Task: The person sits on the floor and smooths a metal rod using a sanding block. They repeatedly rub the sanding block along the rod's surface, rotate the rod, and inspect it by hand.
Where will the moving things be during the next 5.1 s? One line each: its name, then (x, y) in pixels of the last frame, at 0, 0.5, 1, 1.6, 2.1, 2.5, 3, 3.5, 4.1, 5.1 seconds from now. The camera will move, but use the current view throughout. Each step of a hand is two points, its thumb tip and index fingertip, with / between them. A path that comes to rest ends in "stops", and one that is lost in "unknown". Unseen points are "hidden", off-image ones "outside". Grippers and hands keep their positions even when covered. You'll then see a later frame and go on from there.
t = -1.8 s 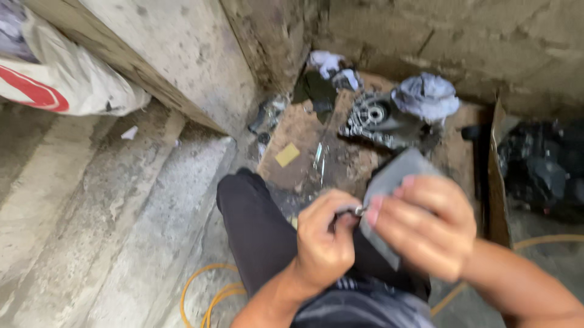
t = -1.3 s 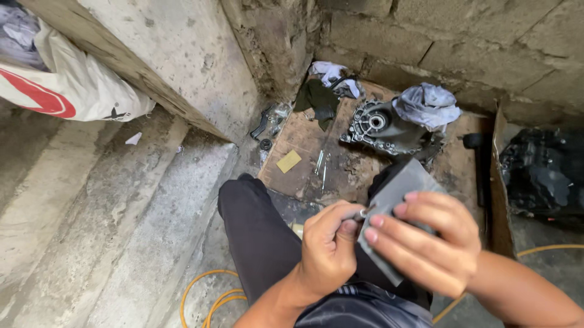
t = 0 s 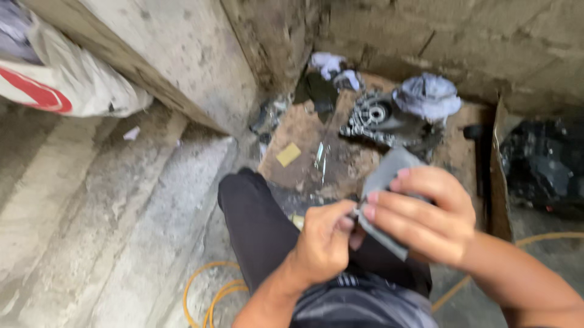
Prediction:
thin metal rod: (356, 213) (360, 218) (368, 219) (371, 179) (355, 170) (389, 206) (385, 183) (375, 177) (355, 178) (346, 186)
grey and yellow sandpaper piece: (394, 196) (442, 182) (443, 198) (400, 203) (382, 173) (403, 181) (394, 174) (388, 171) (402, 146) (371, 141)
left hand: (351, 224)/(362, 223) (345, 220)/(362, 228) (352, 219)/(371, 227) (387, 192)/(375, 181) (368, 165)/(362, 166) (400, 220)/(394, 201) (382, 193)/(370, 181) (370, 184)/(356, 192) (352, 180)/(353, 184) (342, 174)/(344, 175)
right hand: (384, 224)/(367, 209) (423, 172)/(431, 170) (462, 186)/(460, 178) (401, 190)/(405, 181) (426, 182)/(434, 169) (447, 175)/(394, 153) (426, 183)/(395, 164) (412, 173)/(391, 158) (433, 141)/(409, 125) (374, 179)/(358, 156)

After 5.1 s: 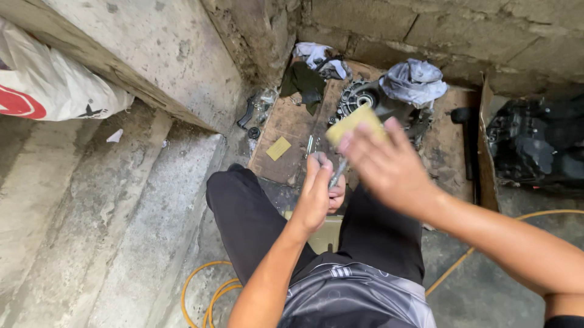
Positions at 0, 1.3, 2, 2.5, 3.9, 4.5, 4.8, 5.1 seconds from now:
thin metal rod: (336, 177) (379, 160) (381, 166) (374, 165) (322, 186) (355, 195) (358, 208) (352, 211)
grey and yellow sandpaper piece: (358, 130) (383, 156) (386, 171) (410, 160) (375, 203) (382, 162) (373, 174) (352, 192)
left hand: (331, 165)/(333, 166) (361, 177)/(365, 182) (358, 173)/(357, 179) (356, 167)/(354, 191) (324, 196)/(329, 201) (349, 205)/(346, 215) (351, 216)/(347, 223) (345, 218)/(342, 222)
right hand: (363, 169)/(346, 146) (412, 147)/(375, 128) (402, 128)/(408, 154) (411, 113)/(424, 146) (381, 181)/(370, 177) (379, 170)/(386, 162) (375, 168)/(379, 164) (384, 173)/(382, 173)

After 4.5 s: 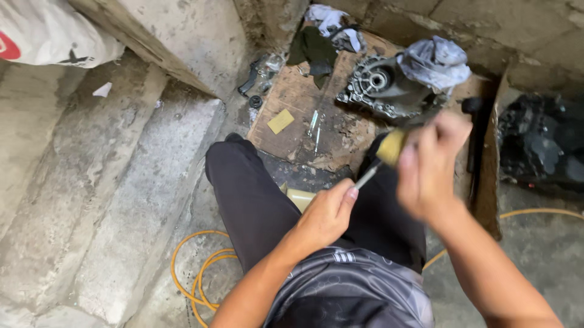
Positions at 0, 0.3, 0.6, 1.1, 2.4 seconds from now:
thin metal rod: (364, 179) (365, 193) (358, 196) (353, 180) (358, 190)
grey and yellow sandpaper piece: (398, 148) (387, 159) (359, 176) (408, 136) (442, 81)
left hand: (356, 190)/(351, 199) (357, 201)/(350, 207) (351, 203)/(346, 205) (341, 192)/(340, 185) (342, 197)/(344, 211)
right hand: (394, 156)/(401, 148) (391, 154)/(395, 150) (396, 160)/(395, 159) (418, 135)/(420, 137) (448, 81)/(449, 84)

